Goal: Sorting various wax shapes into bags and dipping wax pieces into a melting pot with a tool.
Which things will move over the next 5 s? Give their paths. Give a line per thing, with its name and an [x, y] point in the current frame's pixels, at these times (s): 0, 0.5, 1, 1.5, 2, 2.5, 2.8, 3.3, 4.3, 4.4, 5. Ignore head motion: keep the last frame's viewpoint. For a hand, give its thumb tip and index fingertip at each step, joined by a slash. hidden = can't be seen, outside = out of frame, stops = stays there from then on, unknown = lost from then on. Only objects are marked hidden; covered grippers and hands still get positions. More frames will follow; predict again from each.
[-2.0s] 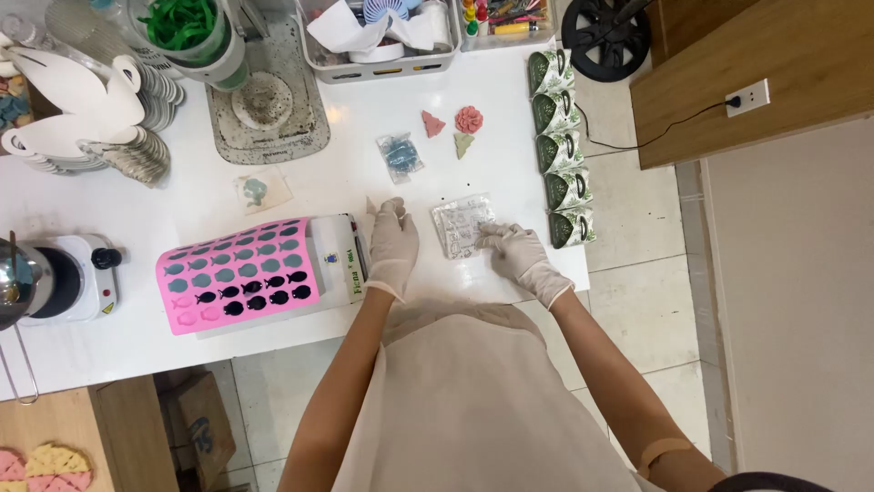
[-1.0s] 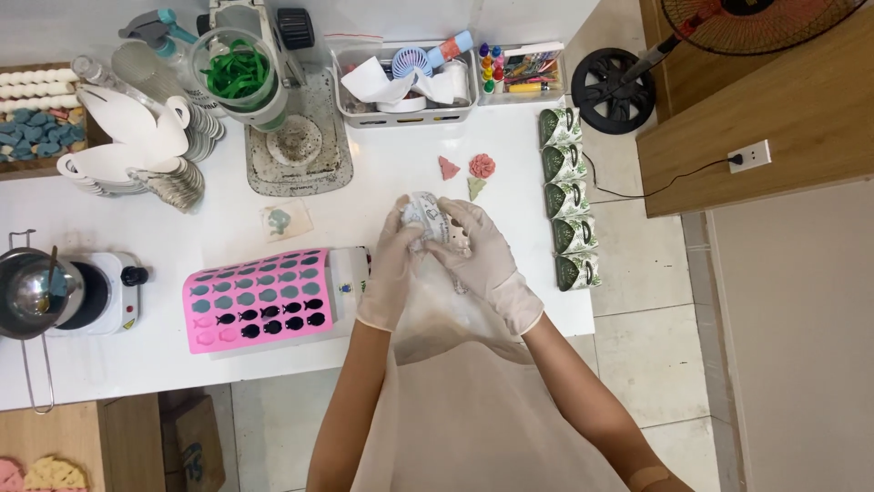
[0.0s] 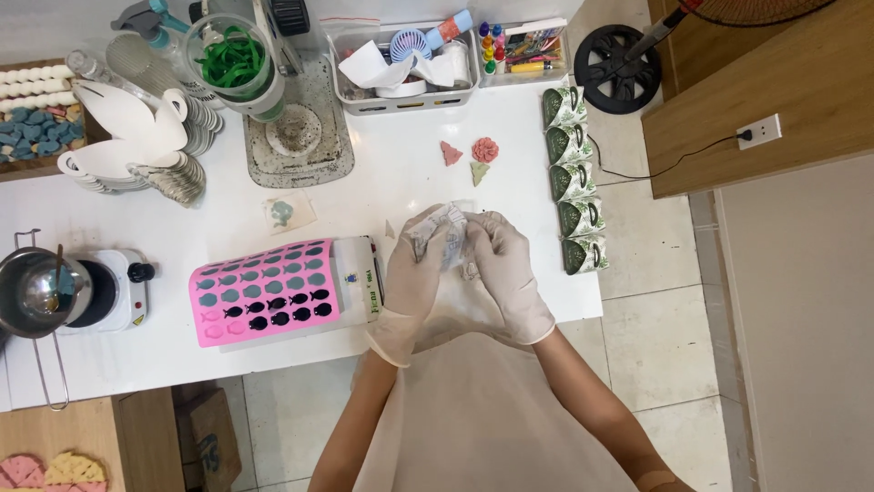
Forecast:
single printed translucent sachet: [442, 231] [416, 230] [383, 229] [396, 246] [467, 240] [469, 260] hidden hidden hidden hidden hidden
stack of printed sachets: [470, 262] [470, 262] [470, 262] [470, 262] [470, 262] [494, 264] [491, 295] outside outside outside hidden
blue wax flower: [452, 238] [451, 236] [450, 235] [443, 198] [460, 214] [460, 214] [460, 214] [460, 214] hidden hidden hidden
left hand: [443, 233]/[445, 210] [461, 241]/[465, 202] [344, 209]/[353, 194] [360, 251]/[361, 232] [432, 251]/[443, 254] [464, 266]/[448, 262] [465, 295]/[449, 285] [304, 439]/[274, 428] outside outside outside
right hand: [470, 232]/[463, 224] [456, 251]/[461, 239] [448, 213]/[443, 218] [431, 207]/[438, 193] [488, 248]/[480, 239] [483, 271]/[500, 251] [488, 290]/[490, 286] [333, 427]/[326, 409] outside outside outside

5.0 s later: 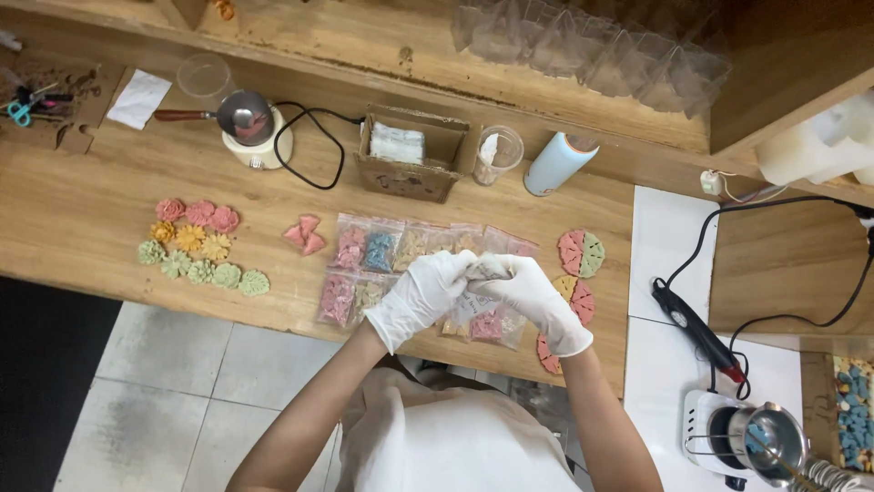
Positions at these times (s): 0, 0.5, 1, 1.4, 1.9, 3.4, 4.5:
stack of printed sachets: [485, 271] [476, 183] [418, 151] [411, 163] hidden hidden hidden
left hand: [465, 277]/[467, 268] [411, 145]/[406, 140] [422, 167]/[409, 142] [421, 174]/[412, 158] [416, 170]/[410, 159] [411, 161]/[380, 149] [383, 153]/[349, 130]
right hand: [472, 291]/[469, 278] [481, 195]/[487, 180] [434, 164]/[432, 151] [416, 140]/[421, 142] [391, 139]/[402, 131] [434, 163]/[442, 147] [468, 157]/[462, 156]

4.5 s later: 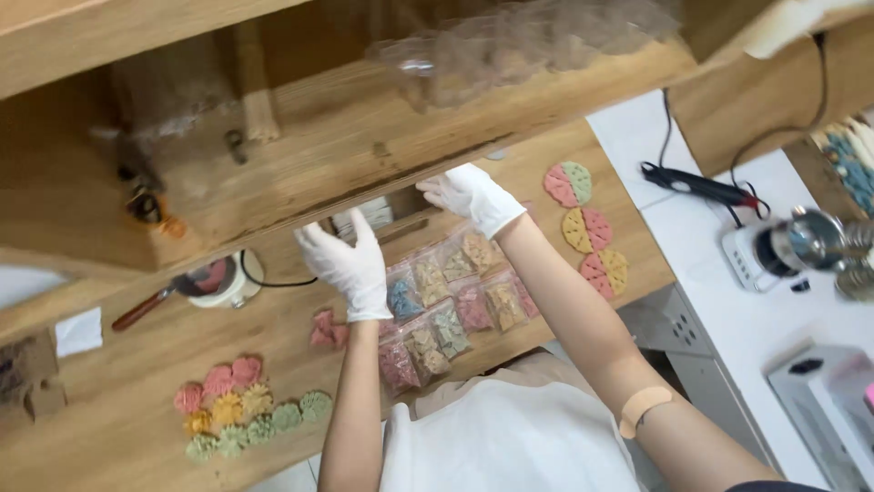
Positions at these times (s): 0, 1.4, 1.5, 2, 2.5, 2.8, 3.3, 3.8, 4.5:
left hand: [364, 210]/[316, 211] outside outside outside outside outside outside outside outside
right hand: [434, 155]/[422, 155] outside outside outside outside outside outside outside outside

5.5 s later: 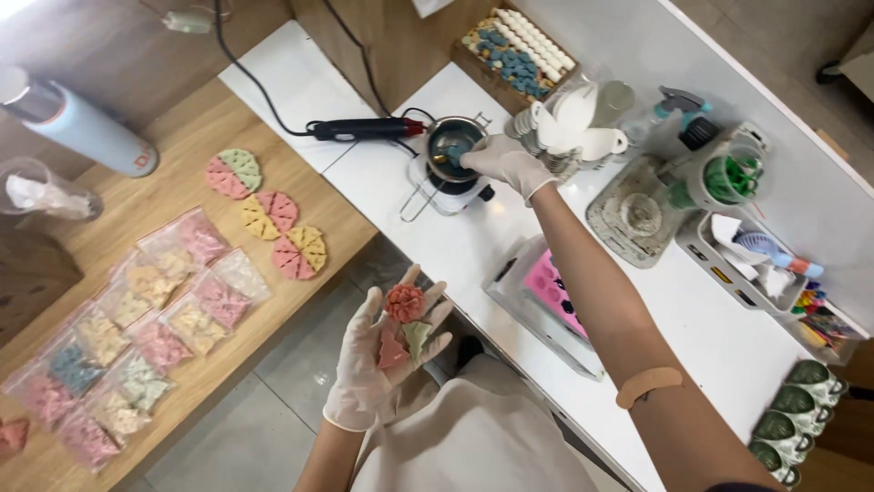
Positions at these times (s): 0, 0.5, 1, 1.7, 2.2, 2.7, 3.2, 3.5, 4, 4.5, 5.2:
pink wax flower: [404, 302] [211, 342] [64, 457] outside outside outside outside outside outside outside outside
green wax wedge: [417, 336] [269, 351] [158, 411] outside [37, 419] [60, 401] [90, 398] stops
pink wax wedge: [391, 348] [233, 389] [125, 473] outside outside outside outside outside outside outside [53, 478]
left hand: [375, 289]/[420, 273] [146, 368]/[191, 316] outside/[6, 458] outside outside outside outside outside outside outside outside/[1, 444]
right hand: [463, 160]/[470, 155] [373, 160]/[372, 151] [116, 462]/[43, 450] outside outside [17, 450]/outside outside outside outside outside outside

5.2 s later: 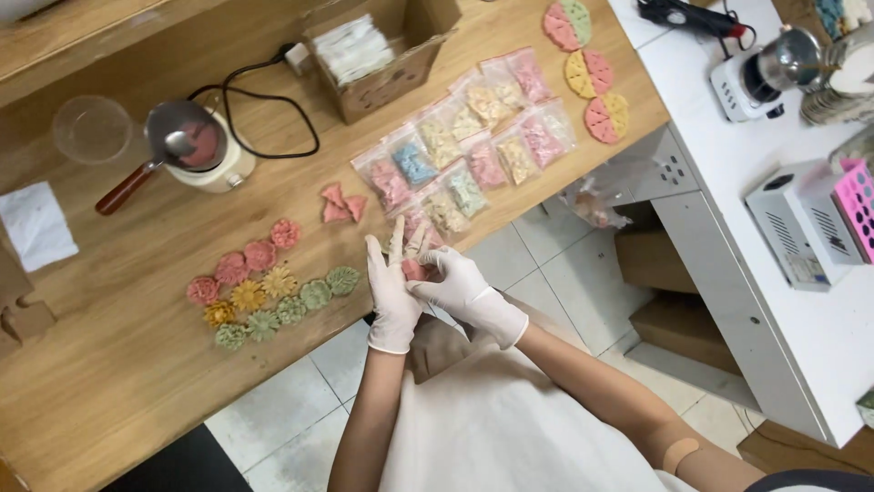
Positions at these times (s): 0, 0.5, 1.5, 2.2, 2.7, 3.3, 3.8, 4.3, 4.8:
pink wax wedge: [414, 269] [581, 178] [652, 65] [636, 39] [641, 70] stops
open cardboard box: [380, 55] [380, 55] [380, 55] [380, 55] [380, 55] [380, 55] [400, 15] [406, 1] [384, 12]
white wax warmer with wooden-handled pan: [199, 146] [199, 146] [199, 146] [199, 146] [199, 146] [199, 146] [199, 146] [199, 146] [208, 90]
left hand: [364, 242]/[403, 215] [506, 205]/[526, 193] [595, 145]/[577, 126] [509, 193]/[496, 197] [424, 190]/[397, 172] [390, 172]/[370, 124] [376, 153]/[347, 121] [303, 119]/[301, 123] [239, 128]/[232, 118]
right hand: [411, 290]/[419, 268] [592, 188]/[578, 174] [655, 74]/[655, 56] [638, 47]/[638, 21] [534, 125]/[518, 110] [455, 97]/[446, 45] [451, 27]/[461, 9] [454, 25]/outside [424, 14]/outside

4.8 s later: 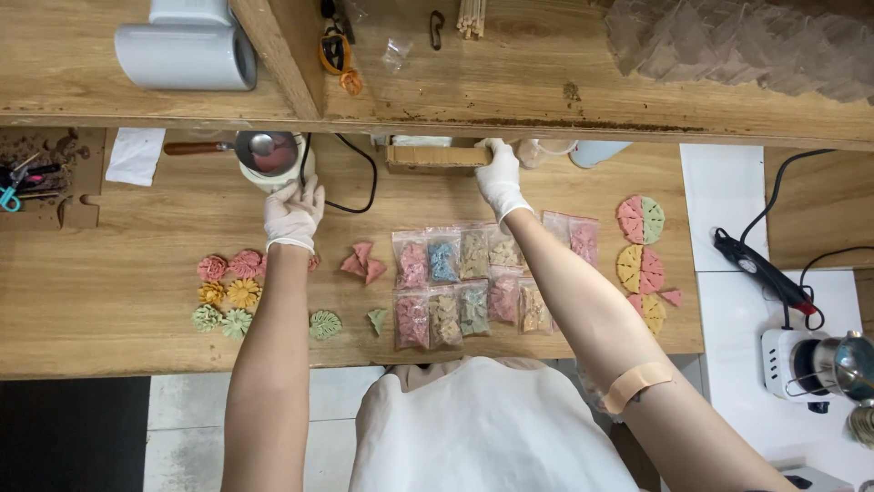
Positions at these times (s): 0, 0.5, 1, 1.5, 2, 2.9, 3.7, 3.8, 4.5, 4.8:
open cardboard box: [444, 153] [423, 153] [426, 137] stops
zip bag of pink wax pieces: [411, 261] [411, 261] [407, 250] [400, 212] [390, 195] stops
zip bag of pink wax pieces: [412, 320] [412, 320] [412, 320] [412, 320] [412, 320] [416, 208] [413, 196] [409, 202] stops
zip bag of pink wax pieces: [583, 241] [583, 241] [583, 241] [583, 241] [583, 241] [583, 241] [583, 241] [583, 241] [542, 214] [435, 192]
left hand: [294, 185]/[295, 174] [304, 217]/[304, 215] [411, 301]/[417, 293] [382, 345]/[385, 335] [392, 344]/[396, 334] [398, 350]/[402, 340] [403, 352]/[408, 343] [404, 350]/[409, 342] [419, 334]/[424, 328] [409, 343]/[413, 337]
right hand: [482, 164]/[481, 145] [452, 175]/[463, 137] [414, 259]/[406, 209] [403, 206]/[402, 186] [395, 218]/[393, 179] [425, 210]/[420, 181] [415, 228]/[420, 190] [454, 223]/[450, 208] [531, 223]/[555, 214] [441, 196]/[459, 191]

